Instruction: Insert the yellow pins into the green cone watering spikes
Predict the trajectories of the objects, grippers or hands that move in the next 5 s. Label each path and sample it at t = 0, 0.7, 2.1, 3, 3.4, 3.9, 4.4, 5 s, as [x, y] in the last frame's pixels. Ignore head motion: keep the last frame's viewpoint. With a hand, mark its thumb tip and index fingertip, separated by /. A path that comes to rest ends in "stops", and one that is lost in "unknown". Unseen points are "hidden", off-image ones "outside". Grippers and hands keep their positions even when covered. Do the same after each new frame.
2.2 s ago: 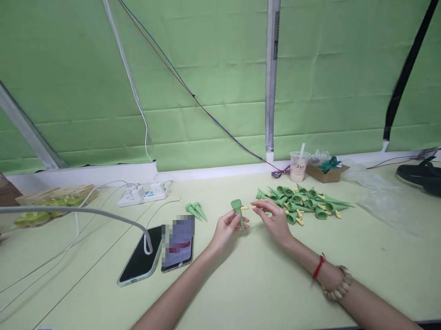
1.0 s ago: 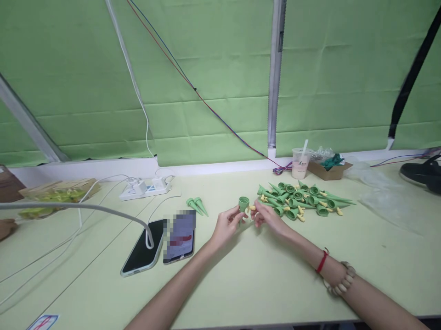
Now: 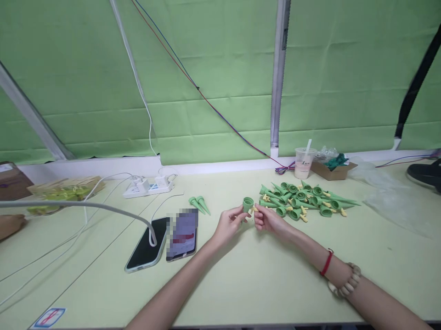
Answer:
green cone watering spike: [248, 205] [248, 205] [248, 206] [289, 186] [283, 190] hidden hidden hidden
green cone watering spike: [203, 204] [203, 204] [203, 204] [203, 204] [203, 204] [211, 202] [221, 195] [218, 190]
left hand: [249, 213]/[250, 219] [250, 214]/[251, 221] [243, 212]/[248, 211] [223, 209]/[212, 206] [221, 208]/[212, 207] [219, 209]/[219, 207] [221, 205]/[217, 191] [224, 199]/[219, 189]
right hand: [255, 202]/[260, 218] [255, 202]/[257, 217] [252, 203]/[259, 216] [286, 185]/[283, 177] [283, 191]/[278, 184] [270, 199]/[270, 189] [252, 217]/[243, 211] [240, 221]/[238, 233]

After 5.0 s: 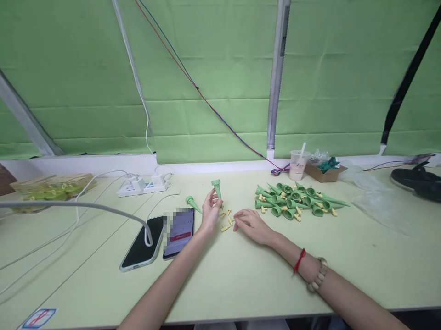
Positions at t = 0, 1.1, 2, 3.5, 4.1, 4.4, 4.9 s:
green cone watering spike: [218, 189] [219, 194] [237, 210] [240, 208] [233, 220] [229, 208] [235, 213]
yellow cross-shaped valve pin: hidden [236, 219] [249, 203] [246, 209] [239, 211] [238, 215] [240, 219]
left hand: [221, 198]/[216, 189] [233, 200]/[223, 194] [234, 200]/[238, 200] [241, 207]/[239, 200] [239, 202]/[240, 207] [233, 200]/[237, 212] [238, 206]/[240, 211]
right hand: [236, 220]/[235, 232] [239, 222]/[235, 223] [250, 200]/[249, 196] [247, 207]/[249, 207] [240, 212]/[240, 211] [240, 217]/[235, 217] [240, 211]/[245, 228]

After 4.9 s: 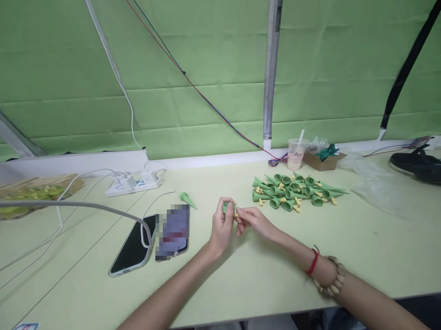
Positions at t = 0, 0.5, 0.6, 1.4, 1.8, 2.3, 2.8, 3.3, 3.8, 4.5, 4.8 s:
yellow cross-shaped valve pin: [236, 215] [232, 207] [232, 208] [233, 219] [233, 211] [231, 216] [236, 218] [232, 210] [235, 214] stops
left hand: [233, 202]/[236, 207] [220, 192]/[231, 202] [222, 191]/[233, 202] [228, 205]/[232, 206] [222, 197]/[230, 204] [222, 203]/[230, 209] [229, 206]/[234, 209] [222, 196]/[229, 204] [227, 197]/[239, 212] [226, 196]/[234, 211] [226, 199]/[236, 216]
right hand: [235, 208]/[241, 225] [238, 211]/[233, 207] [238, 213]/[233, 207] [235, 211]/[241, 230] [234, 212]/[238, 220] [235, 217]/[237, 227] [234, 213]/[244, 223] [234, 212]/[234, 216] [237, 216]/[236, 226] [234, 218]/[235, 218] [235, 219]/[236, 222]

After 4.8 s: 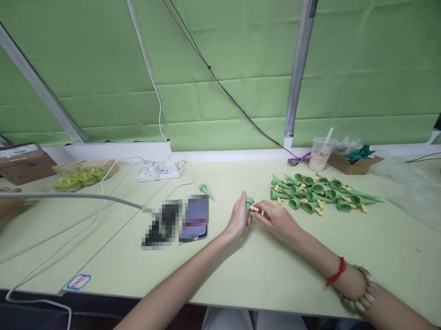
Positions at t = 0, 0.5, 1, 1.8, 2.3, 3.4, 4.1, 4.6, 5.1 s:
green cone watering spike: [249, 205] [246, 215] [250, 211] [248, 215] [244, 212] [252, 206] [248, 212] [247, 210] [248, 206]
yellow cross-shaped valve pin: [254, 209] [253, 211] [253, 218] [254, 215] [252, 220] [253, 214] [252, 211] [253, 210] [252, 213]
left hand: [245, 191]/[253, 210] [247, 198]/[257, 210] [247, 201]/[258, 205] [244, 199]/[260, 208] [241, 203]/[253, 204] [247, 200]/[252, 207] [244, 198]/[253, 204] stops
right hand: [253, 212]/[254, 215] [255, 212]/[256, 219] [253, 209]/[258, 227] [256, 216]/[254, 230] [252, 222]/[250, 233] [254, 209]/[259, 225] [255, 211]/[256, 224] [254, 209]/[255, 226] [251, 203]/[259, 223]

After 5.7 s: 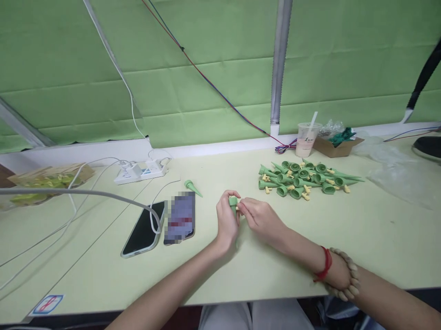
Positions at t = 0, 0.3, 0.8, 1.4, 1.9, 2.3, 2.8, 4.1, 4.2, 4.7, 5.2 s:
green cone watering spike: [233, 204] [236, 206] [235, 207] [201, 193] [210, 196] [220, 202] [226, 203] [233, 202] stops
yellow cross-shaped valve pin: [238, 207] [242, 213] [241, 208] [205, 188] [215, 191] [225, 197] [233, 202] [236, 210] [236, 212] [235, 211] [238, 209]
small yellow pin: hidden hidden hidden hidden [230, 192] [247, 188] [241, 200] [239, 207] stops
left hand: [232, 196]/[239, 197] [231, 196]/[242, 200] [233, 190]/[248, 201] [192, 183]/[203, 184] [204, 181]/[214, 188] [214, 186]/[224, 191] [222, 188]/[231, 197] [231, 193]/[237, 203] [232, 195]/[237, 204] [231, 195]/[236, 204] [230, 192]/[237, 203]
right hand: [240, 205]/[242, 219] [236, 199]/[247, 222] [239, 210]/[241, 221] [240, 196]/[235, 198] [231, 193]/[228, 194] [245, 190]/[243, 187] [242, 203]/[238, 199] [239, 205]/[243, 218] [239, 203]/[246, 219] [240, 202]/[250, 221] [240, 200]/[247, 218]

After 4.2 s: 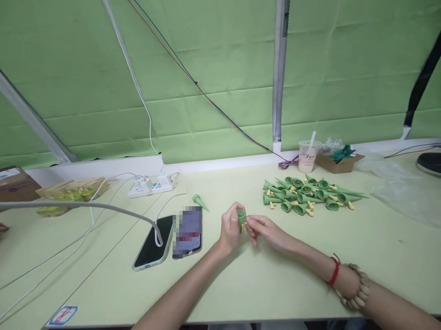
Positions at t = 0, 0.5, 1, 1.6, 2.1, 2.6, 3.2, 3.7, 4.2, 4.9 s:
yellow cross-shaped valve pin: [243, 225] [243, 225] [245, 223] [247, 226] [245, 220] [248, 228] [246, 225] [249, 231] [247, 219] [243, 213]
small yellow pin: [246, 223] [247, 221] [249, 223] [250, 224] [249, 220] [250, 227] [248, 222] [251, 228] [250, 220] [247, 214]
left hand: [240, 209]/[244, 217] [239, 209]/[243, 218] [238, 206]/[244, 217] [239, 212]/[245, 218] [238, 203]/[247, 214] [242, 216]/[247, 221] [239, 205]/[246, 216] [245, 217]/[247, 218] [236, 203]/[243, 211] [238, 197]/[242, 208]
right hand: [246, 217]/[252, 233] [247, 216]/[256, 235] [247, 214]/[254, 232] [246, 217]/[257, 230] [247, 220]/[250, 234] [247, 219]/[258, 236] [248, 215]/[248, 234] [247, 212]/[255, 237] [243, 222]/[244, 223] [247, 217]/[248, 223]

